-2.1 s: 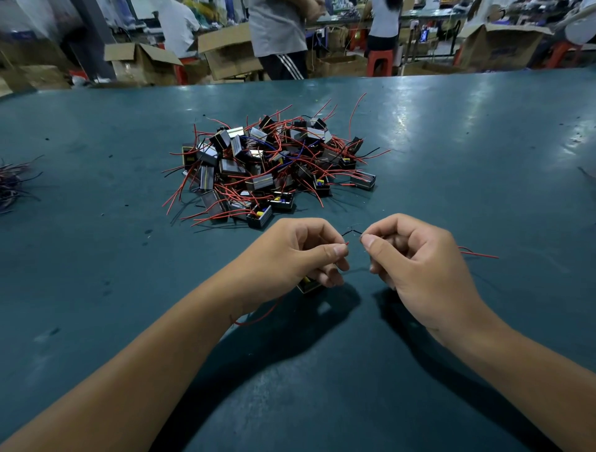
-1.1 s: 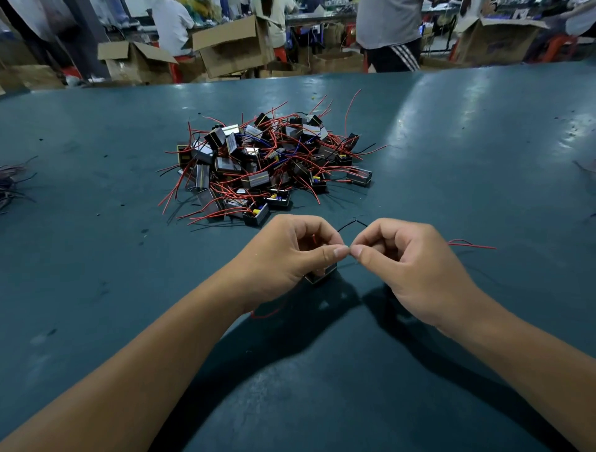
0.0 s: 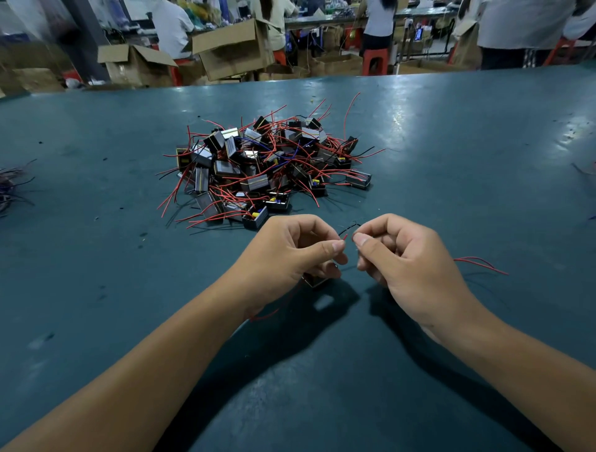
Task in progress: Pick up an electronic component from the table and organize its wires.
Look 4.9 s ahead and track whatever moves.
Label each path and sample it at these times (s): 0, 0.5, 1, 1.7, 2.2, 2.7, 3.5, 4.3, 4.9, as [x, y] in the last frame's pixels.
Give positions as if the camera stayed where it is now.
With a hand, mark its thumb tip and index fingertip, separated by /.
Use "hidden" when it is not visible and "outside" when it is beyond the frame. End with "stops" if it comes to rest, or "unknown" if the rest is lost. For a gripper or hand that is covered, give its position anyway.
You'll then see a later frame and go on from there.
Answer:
black electronic component with red and black wires: [315, 281] [318, 281] [320, 282] [326, 275] [321, 275] [325, 274] [325, 273] [324, 278] [327, 288]
left hand: [339, 245]/[337, 250] [342, 247]/[340, 251] [345, 248]/[343, 248] [340, 237]/[330, 251] [335, 240]/[333, 267] [333, 249]/[339, 240] [342, 245]/[335, 256] [320, 231]/[326, 232] [327, 238]/[339, 226]
right hand: [357, 232]/[354, 240] [350, 240]/[348, 242] [350, 238]/[350, 244] [340, 252]/[342, 258] [342, 257]/[347, 262] [345, 255]/[349, 263] [341, 259]/[347, 263] [345, 247]/[345, 252] [343, 247]/[346, 256]

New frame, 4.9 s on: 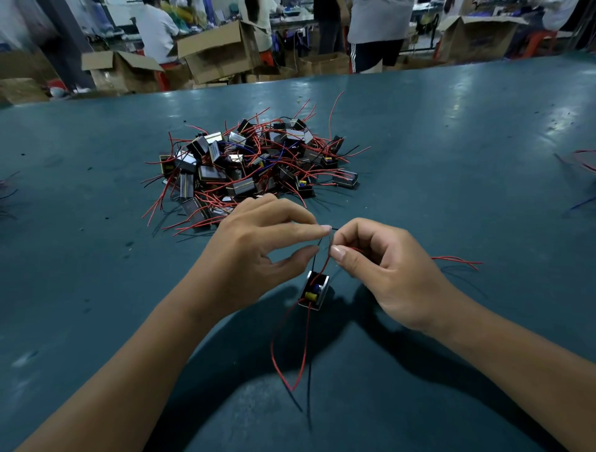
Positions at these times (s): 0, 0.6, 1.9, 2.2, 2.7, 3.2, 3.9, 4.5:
black electronic component with red and black wires: [314, 291] [320, 299] [318, 309] [319, 309] [322, 299] [322, 292] stops
left hand: [312, 241]/[323, 227] [318, 244]/[331, 236] [325, 258]/[321, 269] [326, 254]/[326, 270] [325, 245]/[328, 263] [323, 248]/[328, 260] [322, 245]/[323, 255] [330, 255]/[325, 260]
right hand: [328, 249]/[331, 258] [333, 251]/[329, 256] [327, 263]/[331, 270] [331, 260]/[333, 264] [333, 251]/[338, 259] [334, 249]/[324, 234] [335, 248]/[339, 244] [345, 243]/[351, 251]

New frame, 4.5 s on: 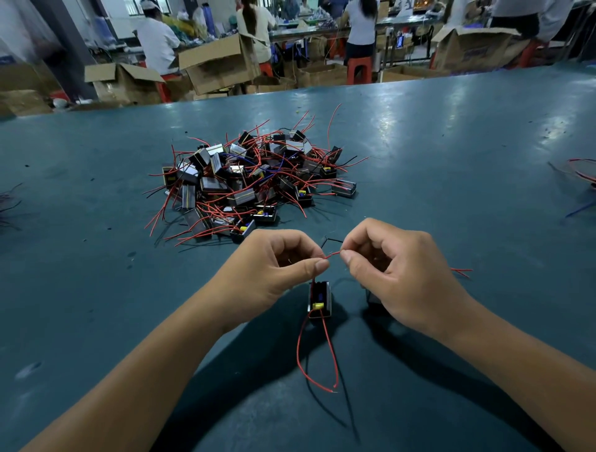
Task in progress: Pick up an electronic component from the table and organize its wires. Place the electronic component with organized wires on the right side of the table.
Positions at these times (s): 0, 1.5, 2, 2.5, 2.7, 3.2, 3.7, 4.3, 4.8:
black electronic component with red and black wires: [319, 299] [315, 299] [312, 299] [346, 285] [364, 293] [457, 229] [469, 204] [478, 183] [487, 164]
black electronic component with red and black wires: [374, 297] [396, 296] [390, 290] [366, 280] [373, 282] [459, 219] [469, 193] [497, 150] [497, 150]
left hand: [328, 265]/[323, 269] [317, 283]/[311, 279] [311, 295]/[311, 279] [337, 299]/[334, 284] [331, 291]/[343, 292] [320, 260]/[334, 260] [322, 260]/[334, 259] [323, 258]/[335, 258] [324, 231]/[323, 211]
right hand: [343, 253]/[348, 260] [381, 257]/[377, 255] [376, 298]/[391, 277] [331, 294]/[367, 283] [333, 306]/[376, 278] [437, 236]/[467, 227] [464, 208]/[470, 191] [444, 184]/[465, 169] [286, 210]/[296, 202]

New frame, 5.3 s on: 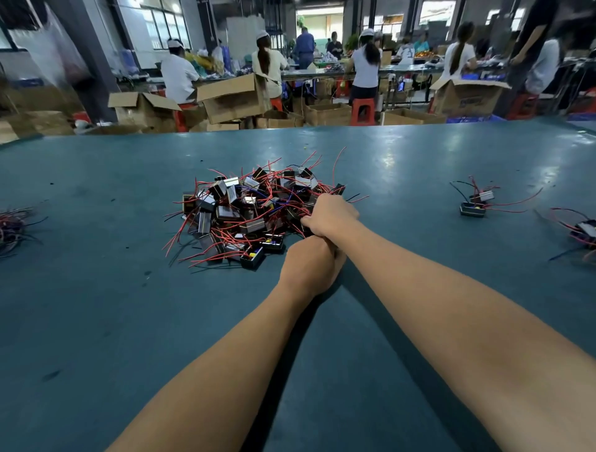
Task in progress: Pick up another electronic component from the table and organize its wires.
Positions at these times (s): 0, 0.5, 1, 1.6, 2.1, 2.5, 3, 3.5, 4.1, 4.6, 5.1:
black electronic component with red and black wires: hidden hidden [353, 261] [331, 310] [329, 308] [329, 310] [323, 309] [304, 316] stops
black electronic component with red and black wires: [252, 257] [252, 257] [252, 257] hidden hidden hidden hidden [252, 257] [257, 266] [259, 270] [260, 271]
left hand: [340, 243]/[329, 250] [329, 236]/[322, 242] [320, 246]/[328, 221] [279, 266]/[289, 265] [321, 301]/[318, 289] [321, 316]/[302, 308] [314, 295]/[318, 295] [258, 258]/[252, 248] [263, 263]/[256, 257] [269, 269]/[253, 256] [270, 267]/[256, 256]
right hand: [306, 215]/[321, 216] [308, 188]/[323, 177] [352, 274]/[356, 234] [352, 304]/[354, 295] [361, 290]/[359, 292] [363, 301]/[363, 297] [357, 301]/[357, 298] [342, 310]/[340, 308] [337, 306]/[337, 302] stops

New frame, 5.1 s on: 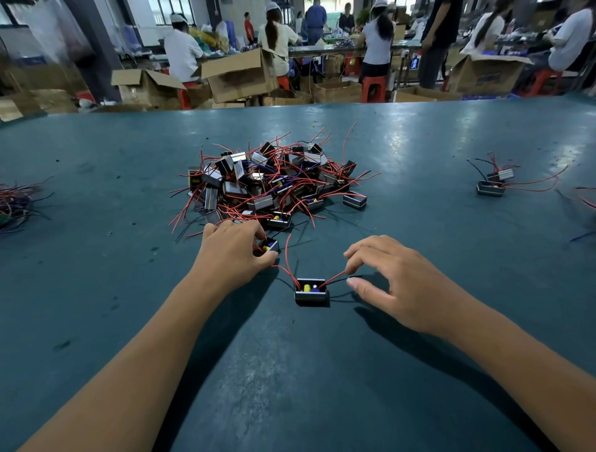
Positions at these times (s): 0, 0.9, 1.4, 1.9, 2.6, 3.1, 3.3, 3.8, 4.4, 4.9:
black electronic component with red and black wires: [268, 247] [348, 245] [358, 241] [355, 257] [353, 255] [352, 257] [354, 253] [356, 253] [362, 248] [367, 257]
left hand: [279, 244]/[264, 233] [364, 257]/[342, 227] [361, 250]/[350, 233] [338, 232]/[340, 239] [345, 233]/[345, 237] [334, 233]/[339, 243] [332, 230]/[336, 241] [330, 227]/[332, 239] [342, 234]/[348, 223] [347, 247]/[356, 240]
right hand: [350, 281]/[349, 278] [354, 236]/[366, 249] [366, 230]/[372, 232] [358, 244]/[346, 234] [352, 251]/[352, 229] [353, 249]/[359, 230] [357, 243]/[361, 227] [361, 242]/[354, 228] [368, 237]/[359, 225] [357, 254]/[357, 255]

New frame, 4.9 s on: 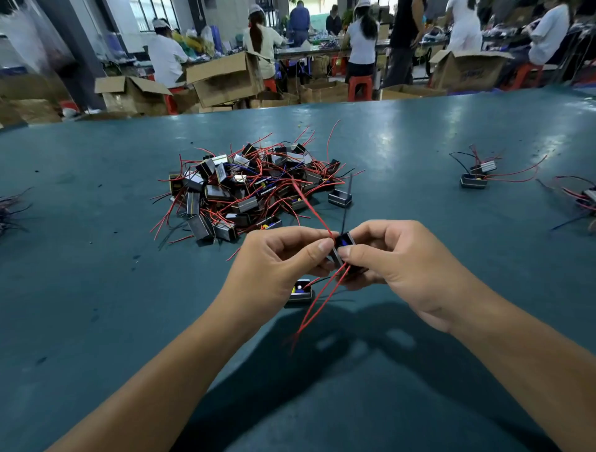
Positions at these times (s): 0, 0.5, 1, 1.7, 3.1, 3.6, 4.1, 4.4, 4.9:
black electronic component with red and black wires: [299, 291] [299, 291] [299, 291] [286, 296] [301, 283] [297, 284] [300, 284] [279, 299] [287, 299]
black electronic component with red and black wires: [346, 254] [389, 263] [386, 273] hidden [368, 278] [365, 280] [365, 278] hidden hidden
left hand: [326, 245]/[335, 237] [293, 249]/[302, 248] [276, 236]/[288, 237] [303, 300]/[300, 280] [319, 288]/[321, 287] [318, 288]/[317, 287] [320, 289]/[320, 289] [316, 260]/[308, 269] [318, 276]/[320, 278]
right hand: [337, 251]/[337, 253] [383, 260]/[387, 256] [365, 237]/[366, 242] [331, 311]/[338, 311] [348, 284]/[354, 290] [337, 287]/[341, 286] [343, 282]/[353, 286] [357, 257]/[363, 264] [332, 275]/[338, 274]

